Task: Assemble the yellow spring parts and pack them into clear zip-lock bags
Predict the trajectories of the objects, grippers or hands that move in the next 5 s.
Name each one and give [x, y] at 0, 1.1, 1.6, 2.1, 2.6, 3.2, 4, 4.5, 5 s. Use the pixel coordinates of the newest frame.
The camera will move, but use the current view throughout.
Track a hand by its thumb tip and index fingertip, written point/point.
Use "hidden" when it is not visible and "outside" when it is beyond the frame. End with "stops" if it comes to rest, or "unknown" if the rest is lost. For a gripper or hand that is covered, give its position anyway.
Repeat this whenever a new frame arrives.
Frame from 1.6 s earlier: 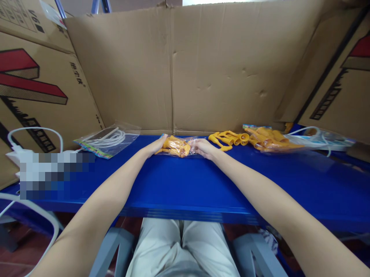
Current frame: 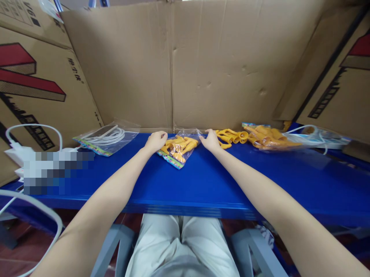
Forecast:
clear zip-lock bag full of yellow parts: [180, 148] [183, 156] [183, 159] [183, 158] [179, 159] [184, 143] [242, 138] [275, 136] [275, 136]
left hand: [166, 135]/[168, 136] [168, 140]/[166, 140] [165, 143]/[167, 139] [160, 144]/[164, 146] [162, 140]/[164, 144] [161, 130]/[167, 131] [163, 135]/[167, 135] [161, 138]/[164, 133] [141, 141]/[128, 138]
right hand: [201, 136]/[203, 132] [196, 140]/[196, 139] [196, 141]/[195, 138] [201, 144]/[197, 146] [184, 142]/[187, 140] [193, 129]/[192, 130] unknown

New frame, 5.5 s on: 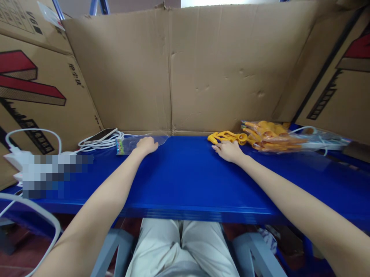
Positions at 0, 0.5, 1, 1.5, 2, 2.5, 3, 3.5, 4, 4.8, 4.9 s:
clear zip-lock bag with colorful header: [140, 143] [146, 143] [159, 142] [157, 142] [155, 141] [154, 140] [157, 141] [160, 142] [171, 143] [182, 146] [184, 146]
yellow spring part with T-handle: [215, 142] [210, 149] [210, 150] [208, 149] [207, 143] [192, 139] [198, 142] [195, 145] [197, 144] [189, 148] [188, 148]
left hand: [157, 143]/[152, 143] [160, 147]/[158, 150] [168, 149]/[168, 151] [162, 146]/[163, 143] [159, 144]/[162, 141] [169, 139]/[170, 138] [181, 148]/[170, 147] [181, 149]/[176, 152] [192, 146]/[188, 150] [161, 147]/[162, 146] [163, 147]/[165, 145]
right hand: [213, 146]/[215, 149] [214, 149]/[206, 147] [212, 152]/[207, 147] [210, 149]/[211, 143] [212, 146]/[213, 146] [198, 142]/[199, 140] [202, 144]/[203, 142] [200, 147]/[201, 145] [196, 148]/[197, 146] [193, 152]/[195, 150] [193, 152]/[195, 150]

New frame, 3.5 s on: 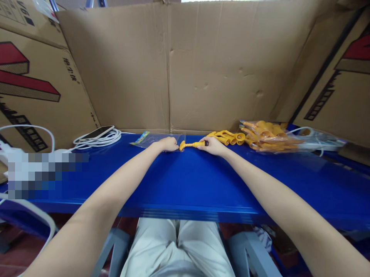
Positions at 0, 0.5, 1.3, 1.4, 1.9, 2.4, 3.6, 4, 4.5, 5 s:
clear zip-lock bag with colorful header: [157, 141] [168, 142] [180, 145] [181, 145] [192, 145] [192, 147] [192, 147] [173, 141] [170, 140] [174, 145]
yellow spring part with T-handle: [193, 145] [194, 144] [186, 147] [186, 147] [185, 145] [178, 147] [178, 151] [165, 145] [163, 145] [163, 149]
yellow spring part with T-handle: hidden hidden [218, 137] [218, 137] [218, 137] [218, 137] [218, 137] [217, 137] [214, 140] [209, 143]
left hand: [179, 148]/[174, 151] [190, 145]/[186, 149] [159, 146]/[160, 145] [161, 146]/[162, 144] [171, 144]/[173, 144] [169, 141]/[172, 144] [172, 143]/[174, 143] [160, 139]/[157, 143] [158, 141]/[158, 140] [158, 142]/[161, 143]
right hand: [198, 147]/[199, 144] [194, 147]/[195, 145] [191, 151]/[193, 149] [191, 151]/[192, 149] [189, 148]/[190, 148] [187, 152]/[184, 145] [188, 154]/[182, 152] [220, 135]/[218, 130] [218, 143]/[217, 142] [209, 144]/[212, 143]

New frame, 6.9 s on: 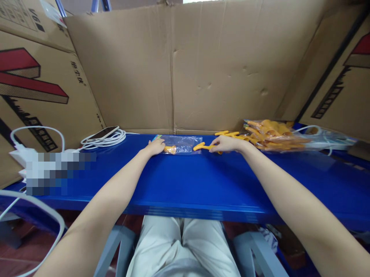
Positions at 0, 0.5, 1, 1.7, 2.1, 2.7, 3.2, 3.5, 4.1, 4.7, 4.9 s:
clear zip-lock bag with colorful header: [177, 145] [181, 146] [184, 148] [190, 149] [188, 148] [179, 144] [179, 145] stops
yellow spring part with T-handle: [168, 149] [171, 151] [175, 152] [181, 154] [180, 153] [171, 150] [170, 151] [169, 152] stops
yellow spring part with T-handle: [207, 148] [196, 146] [192, 144] [186, 143] [184, 141] [173, 139] [172, 139] stops
yellow spring part with T-handle: hidden [226, 137] [226, 137] [226, 137] [226, 137] [226, 137] [216, 142] [215, 143] [207, 144] [206, 150] [204, 148]
right hand: [207, 152]/[209, 153] [199, 150]/[201, 152] [194, 146]/[196, 144] [193, 146]/[194, 141] [194, 148]/[190, 143] [227, 143]/[227, 140] [216, 139]/[209, 141] [216, 145]/[207, 142] [207, 148]/[197, 140] [211, 152]/[211, 153] [208, 151]/[207, 151]

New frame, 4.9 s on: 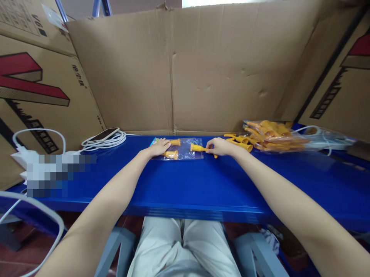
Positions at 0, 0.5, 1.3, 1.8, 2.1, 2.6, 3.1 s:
yellow spring part with T-handle: [169, 155] [169, 156] [174, 156] [175, 155] [175, 154] [176, 154] [178, 156]
yellow spring part with T-handle: [203, 149] [198, 146] [188, 145] [185, 144] [184, 144] [184, 146] [186, 147]
left hand: [171, 143]/[171, 141] [171, 143]/[171, 146] [174, 140]/[172, 136] [173, 138]/[172, 135] [173, 139]/[172, 136] [174, 143]/[177, 142] [180, 147]/[183, 146]
right hand: [208, 151]/[207, 152] [202, 147]/[201, 147] [195, 148]/[192, 146] [192, 149]/[189, 142] [190, 154]/[185, 143] [192, 153]/[188, 150] [189, 154]/[183, 153]

